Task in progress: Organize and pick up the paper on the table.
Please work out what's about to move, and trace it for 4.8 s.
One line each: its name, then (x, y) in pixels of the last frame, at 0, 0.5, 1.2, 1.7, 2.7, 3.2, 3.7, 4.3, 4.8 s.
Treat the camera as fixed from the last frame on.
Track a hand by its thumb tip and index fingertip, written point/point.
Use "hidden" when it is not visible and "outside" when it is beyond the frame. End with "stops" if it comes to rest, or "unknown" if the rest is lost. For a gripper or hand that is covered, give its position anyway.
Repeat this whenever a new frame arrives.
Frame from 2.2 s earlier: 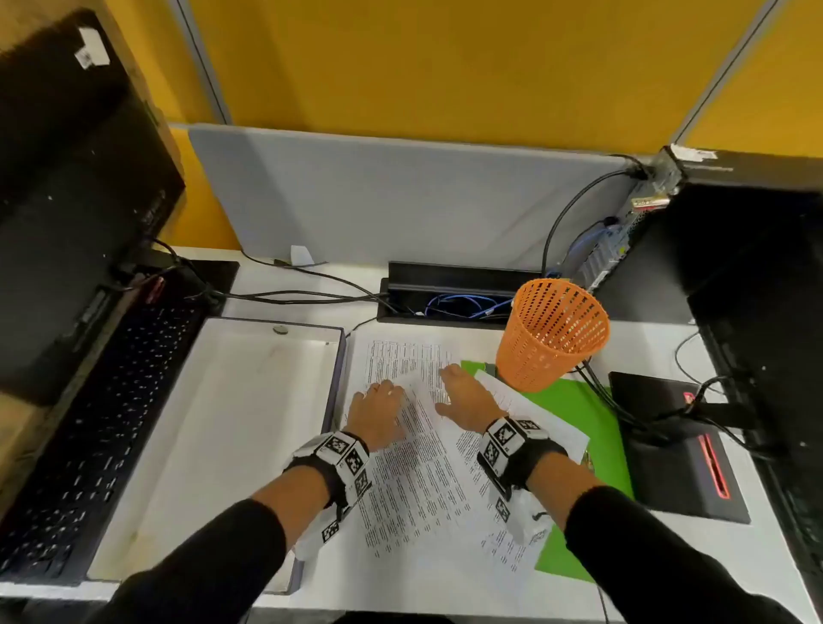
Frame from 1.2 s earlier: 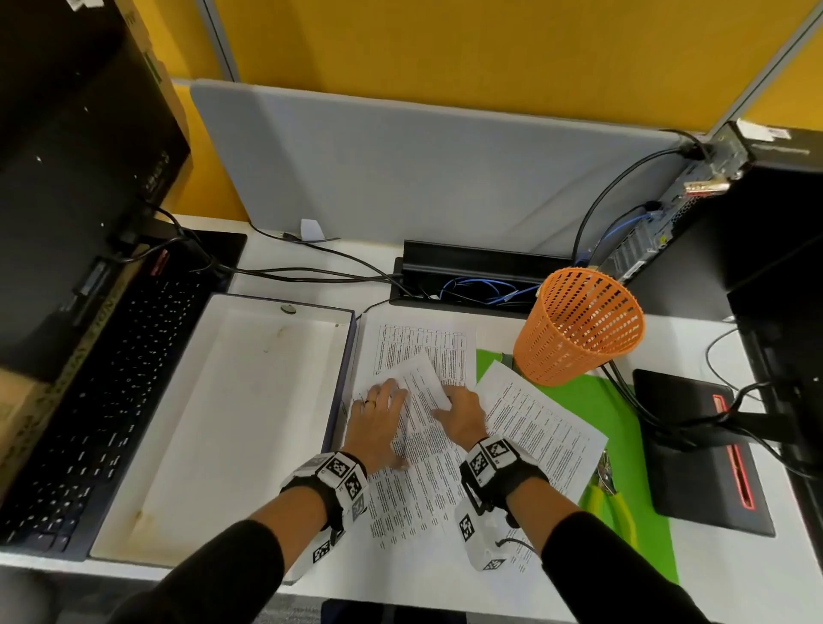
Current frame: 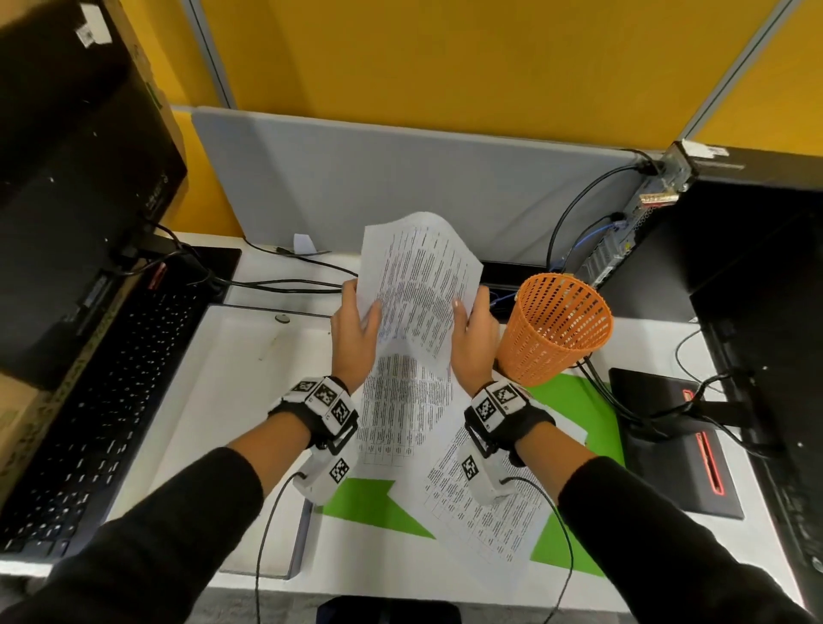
printed paper sheet: (478, 489) (480, 475) (455, 445) (405, 321) (395, 312) (401, 287) (409, 288) (348, 325) (327, 331)
printed paper sheet: (396, 409) (396, 409) (396, 409) (396, 409) (396, 409) (396, 409) (396, 409) (396, 409) (389, 381)
left hand: (378, 303)/(371, 284) (361, 321)/(356, 301) (360, 317)/(358, 294) (362, 313)/(368, 293) (343, 302)/(343, 283) (354, 288)/(351, 277) (369, 307)/(355, 287) (319, 322)/(315, 295) (299, 333)/(296, 313)
right hand: (457, 298)/(463, 293) (466, 400)/(490, 361) (452, 359)/(454, 358) (387, 246)/(392, 249) (458, 304)/(470, 275) (450, 290)/(460, 266) (456, 312)/(458, 293) (456, 353)/(461, 343) (433, 370)/(459, 345)

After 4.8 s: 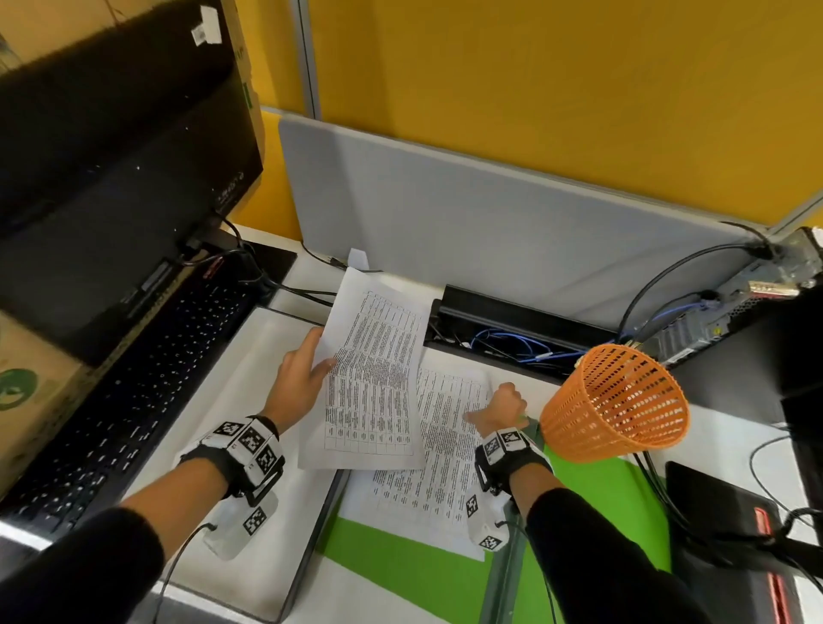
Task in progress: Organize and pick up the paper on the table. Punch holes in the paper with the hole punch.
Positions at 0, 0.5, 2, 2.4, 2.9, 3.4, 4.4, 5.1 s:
printed paper sheet: (370, 373) (376, 375) (462, 337) (460, 358) (461, 352) (468, 350) (291, 404) (404, 394)
left hand: (338, 357)/(340, 336) (341, 358)/(342, 337) (399, 321)/(402, 310) (400, 339)/(402, 319) (406, 340)/(407, 320) (405, 351)/(409, 346) (219, 393)/(221, 386) (353, 401)/(371, 378)
right hand: (467, 419)/(500, 398) (497, 401)/(492, 392) (519, 344)/(527, 323) (520, 364)/(524, 345) (512, 365)/(521, 339) (509, 379)/(516, 355) (355, 412)/(349, 402) (503, 455)/(498, 460)

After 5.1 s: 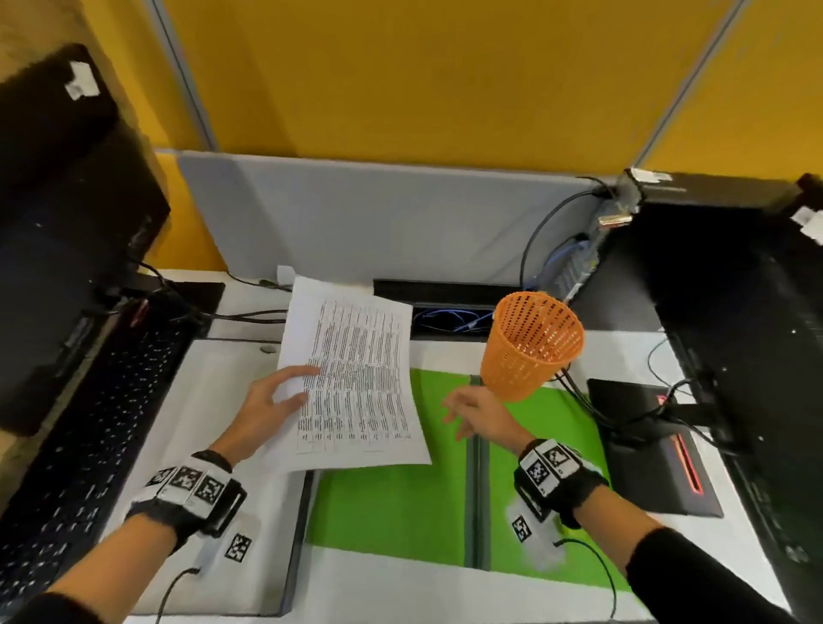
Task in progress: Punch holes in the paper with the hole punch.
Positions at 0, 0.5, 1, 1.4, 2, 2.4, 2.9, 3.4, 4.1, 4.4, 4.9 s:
printed paper sheet: (352, 377) (397, 349) (393, 302) (400, 289) (393, 291) (395, 293) (391, 293) (384, 287) (390, 302) (389, 306) (393, 311)
hole punch pliers with yellow-green handles: (558, 503) (558, 503) (491, 467) (401, 442) (395, 445) (393, 448) (391, 445) (389, 440) (379, 443) stops
left hand: (307, 395)/(319, 371) (357, 365)/(368, 341) (354, 330)/(359, 298) (376, 336)/(367, 293) (372, 339)/(361, 297) (374, 340)/(361, 298) (375, 341)/(361, 298) (371, 337)/(354, 293) (376, 350)/(361, 308) (375, 356)/(360, 312) (382, 369)/(367, 315)
right hand: (449, 406)/(446, 411) (547, 506)/(594, 491) (499, 485)/(484, 482) (397, 450)/(395, 456) (394, 446)/(389, 451) (391, 446)/(387, 450) (391, 447)/(387, 450) (391, 443)/(385, 447) (384, 446)/(382, 454) (383, 450)/(384, 459) (383, 452)/(382, 463)

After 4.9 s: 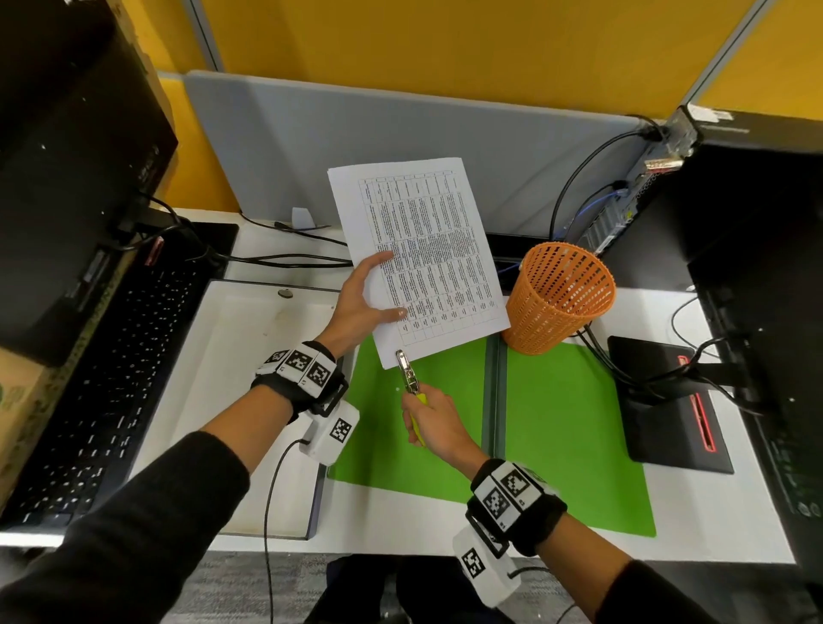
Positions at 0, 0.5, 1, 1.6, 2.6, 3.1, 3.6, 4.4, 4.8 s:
printed paper sheet: (419, 256) (390, 271) (385, 273) (377, 296) (400, 256) (404, 257) (406, 259) (403, 255) (395, 255)
hole punch pliers with yellow-green handles: (414, 389) (417, 388) (418, 390) (432, 383) (434, 384) (435, 384) (433, 384) (436, 377) (445, 374)
left hand: (406, 315)/(391, 260) (406, 331)/(393, 262) (403, 334)/(388, 260) (385, 319)/(376, 279) (370, 304)/(370, 262) (374, 303)/(374, 261) (376, 304)/(376, 262) (372, 302)/(372, 260) (365, 301)/(363, 261)
right hand: (405, 397)/(405, 407) (410, 397)/(416, 376) (407, 397)/(407, 354) (421, 394)/(436, 349) (424, 390)/(421, 400) (425, 391)/(424, 401) (426, 393)/(428, 402) (426, 382)/(430, 340) (437, 380)/(448, 343)

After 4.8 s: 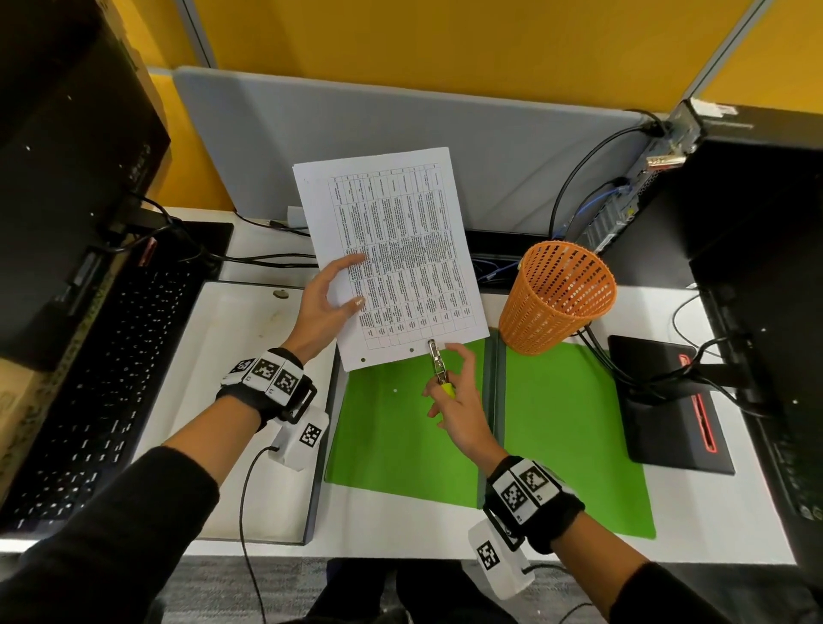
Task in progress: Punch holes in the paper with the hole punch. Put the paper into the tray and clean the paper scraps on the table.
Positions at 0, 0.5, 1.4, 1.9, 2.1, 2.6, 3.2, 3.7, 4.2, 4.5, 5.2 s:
printed paper sheet: (391, 256) (381, 259) (384, 261) (385, 261) (381, 259) (376, 257) (374, 256) (368, 263) (374, 267) (394, 282) (260, 375)
hole punch pliers with yellow-green handles: (442, 377) (464, 371) (464, 374) (464, 375) (464, 373) (464, 369) (466, 373) (551, 407) (570, 427) stops
left hand: (360, 303)/(359, 262) (351, 304)/(350, 262) (350, 306)/(352, 265) (351, 304)/(352, 263) (348, 303)/(349, 263) (346, 301)/(347, 261) (342, 300)/(344, 258) (334, 305)/(337, 264) (339, 311)/(342, 267) (350, 319)/(356, 275) (204, 366)/(196, 350)
right hand: (435, 383)/(446, 345) (453, 375)/(447, 382) (459, 386)/(464, 389) (454, 384)/(451, 386) (453, 375)/(469, 342) (455, 372)/(458, 337) (457, 376)/(461, 334) (533, 418)/(553, 412) (519, 384)/(529, 376) (466, 293)/(484, 270) (322, 376)/(310, 358)

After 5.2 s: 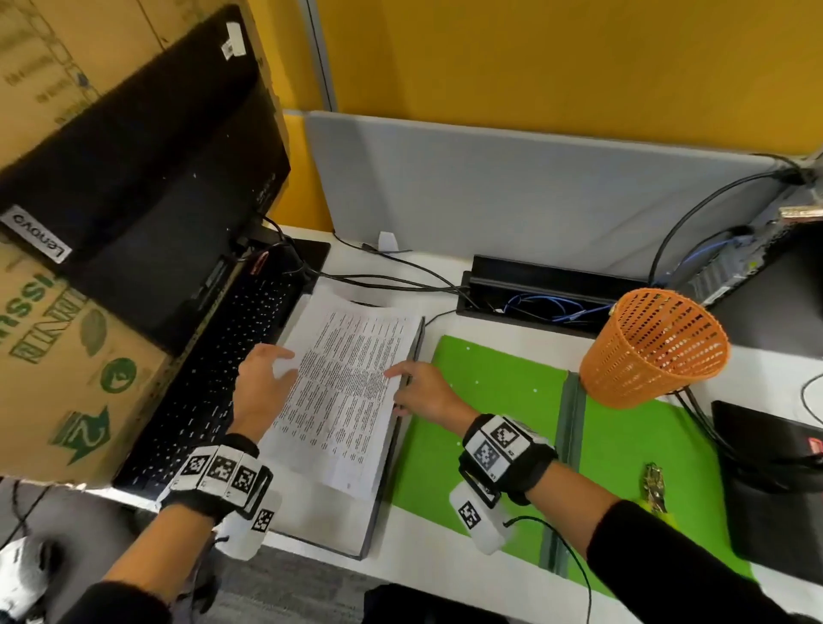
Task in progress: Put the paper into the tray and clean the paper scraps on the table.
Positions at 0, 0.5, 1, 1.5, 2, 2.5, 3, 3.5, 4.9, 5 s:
printed paper sheet: (341, 386) (324, 418) (337, 422) (321, 420) stops
left hand: (295, 370)/(291, 355) (290, 429)/(280, 407) (350, 410)/(337, 375) (440, 480)/(444, 399) (439, 487)/(443, 399) (437, 484)/(447, 396) (436, 484)/(445, 397) (438, 476)/(446, 395) (444, 455)/(447, 398) (445, 454)/(448, 398)
right hand: (397, 396)/(387, 377) (372, 428)/(372, 433) (432, 397)/(430, 404) (547, 407)/(544, 391) (538, 395)/(536, 391) (555, 405)/(539, 401) (563, 413)/(545, 396) (562, 395)/(544, 381) (654, 303)/(655, 306) (601, 309)/(604, 312)

